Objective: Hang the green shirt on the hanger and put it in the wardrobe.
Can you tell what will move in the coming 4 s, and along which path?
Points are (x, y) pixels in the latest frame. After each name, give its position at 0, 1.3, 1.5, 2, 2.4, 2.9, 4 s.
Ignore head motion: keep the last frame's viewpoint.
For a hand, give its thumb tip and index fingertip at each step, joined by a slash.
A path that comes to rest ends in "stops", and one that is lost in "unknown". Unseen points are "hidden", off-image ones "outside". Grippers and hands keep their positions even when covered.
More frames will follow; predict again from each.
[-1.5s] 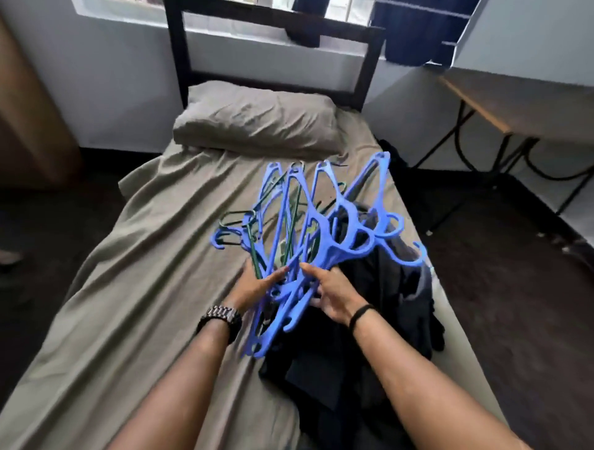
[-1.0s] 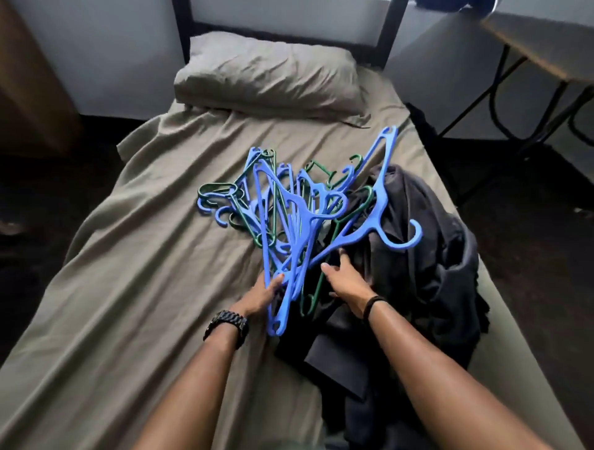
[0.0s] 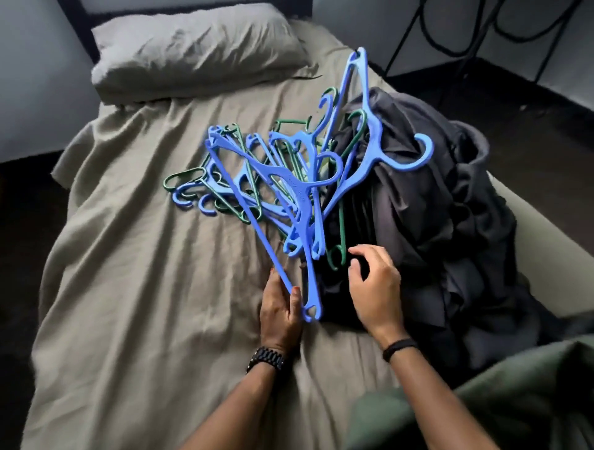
blue plastic hanger: (280, 204) outside outside outside outside outside outside
green button-up shirt: (501, 404) (501, 404) (501, 404) (501, 404) outside outside outside
left hand: (294, 286)/(283, 268) outside outside outside outside outside outside
right hand: (358, 262)/(352, 249) outside outside unknown

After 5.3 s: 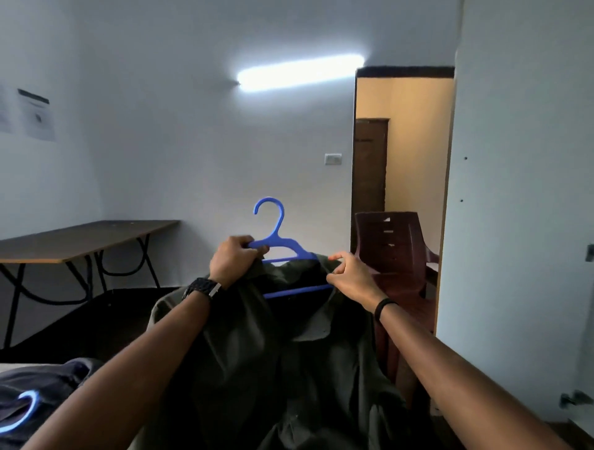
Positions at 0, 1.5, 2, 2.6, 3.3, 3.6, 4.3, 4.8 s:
blue plastic hanger: (280, 260) (287, 50) (275, 88) (295, 100) (306, 122) (316, 125) (303, 110) outside
green button-up shirt: (283, 371) (310, 208) (300, 223) (312, 231) (314, 249) (323, 250) (308, 253) (298, 184)
left hand: (267, 247)/(261, 255) (258, 29)/(250, 45) (237, 79)/(240, 73) (234, 102)/(239, 94) (294, 105)/(286, 108) (303, 109)/(297, 115) (286, 80)/(280, 73) outside
right hand: (328, 277)/(329, 259) (324, 37)/(333, 40) (301, 73)/(305, 66) (321, 82)/(330, 81) (355, 117)/(347, 100) (376, 95)/(372, 92) (352, 120)/(356, 121) outside

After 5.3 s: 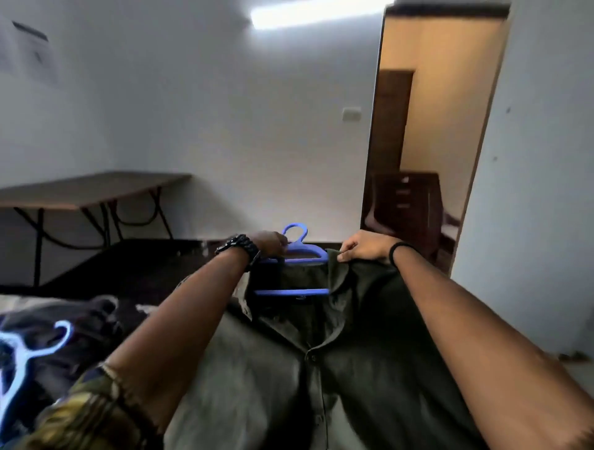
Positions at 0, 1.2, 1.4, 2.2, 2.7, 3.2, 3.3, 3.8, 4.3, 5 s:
blue plastic hanger: (295, 258) (293, 330) stops
green button-up shirt: (316, 371) (304, 438) stops
left hand: (284, 250)/(282, 250) (276, 354)/(256, 347) (268, 338)/(259, 342) (293, 358)/(287, 359) (292, 361)/(289, 363) (293, 367)/(295, 363) stops
right hand: (339, 262)/(342, 263) (313, 360)/(322, 344) (327, 354)/(326, 345) (297, 355)/(305, 360) (303, 360)/(306, 363) (297, 362)/(304, 367) (290, 364)/(305, 366) (305, 364)/(307, 365) (305, 363)/(303, 359) (302, 360)/(298, 362)

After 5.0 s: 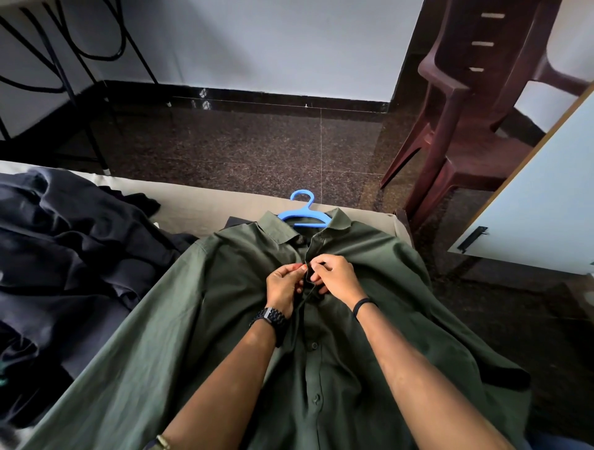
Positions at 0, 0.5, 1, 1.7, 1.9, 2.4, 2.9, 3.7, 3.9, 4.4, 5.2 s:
green button-up shirt: (314, 346) (313, 345) (313, 345) (314, 342) (312, 330) (311, 307) stops
left hand: (304, 269)/(305, 268) (305, 271)/(308, 272) (305, 271)/(309, 270) (303, 263)/(297, 263) (296, 241)/(293, 243) (301, 231)/(298, 227) (302, 231)/(302, 240) (306, 230)/(298, 230) (307, 231)/(299, 230) (302, 236)/(302, 230) (305, 244)/(300, 231)
right hand: (316, 265)/(309, 268) (309, 271)/(311, 272) (314, 268)/(310, 271) (320, 266)/(316, 271) (323, 239)/(323, 246) (317, 223)/(320, 228) (319, 233)/(319, 231) (312, 232)/(317, 231) (311, 235)/(320, 230) (319, 237)/(317, 231) (316, 240)/(312, 236)

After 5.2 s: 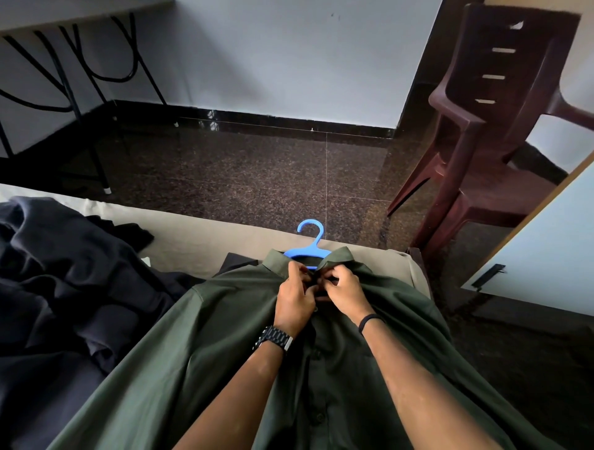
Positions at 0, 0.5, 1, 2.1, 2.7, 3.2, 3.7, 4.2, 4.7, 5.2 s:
blue plastic hanger: (310, 254) (310, 254) (310, 254) (325, 230) (449, 18) hidden hidden hidden hidden hidden
green button-up shirt: (316, 366) (316, 366) (317, 364) (317, 350) (368, 283) outside hidden hidden hidden hidden
left hand: (312, 287)/(306, 273) (308, 279)/(301, 271) (301, 280)/(298, 277) (306, 233)/(297, 221) (403, 26)/outside unknown
right hand: (324, 282)/(319, 278) (318, 278)/(323, 274) (334, 277)/(328, 279) (358, 256)/(354, 236) (538, 52)/(575, 55) unknown

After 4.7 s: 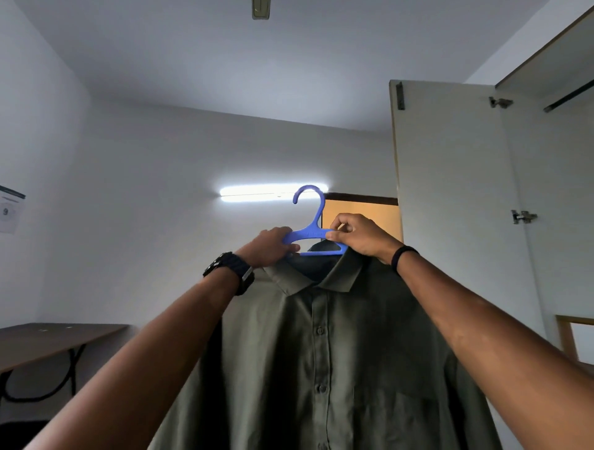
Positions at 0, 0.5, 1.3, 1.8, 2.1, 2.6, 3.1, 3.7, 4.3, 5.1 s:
blue plastic hanger: (313, 238) (343, 232) (532, 250) outside outside outside outside outside outside outside
green button-up shirt: (320, 362) (358, 370) (555, 381) outside outside outside outside outside outside outside
left hand: (300, 245)/(295, 246) (328, 236)/(321, 228) (554, 278)/(533, 257) outside outside outside outside outside outside outside
right hand: (325, 233)/(330, 235) (399, 260)/(388, 263) outside outside outside outside outside outside outside outside

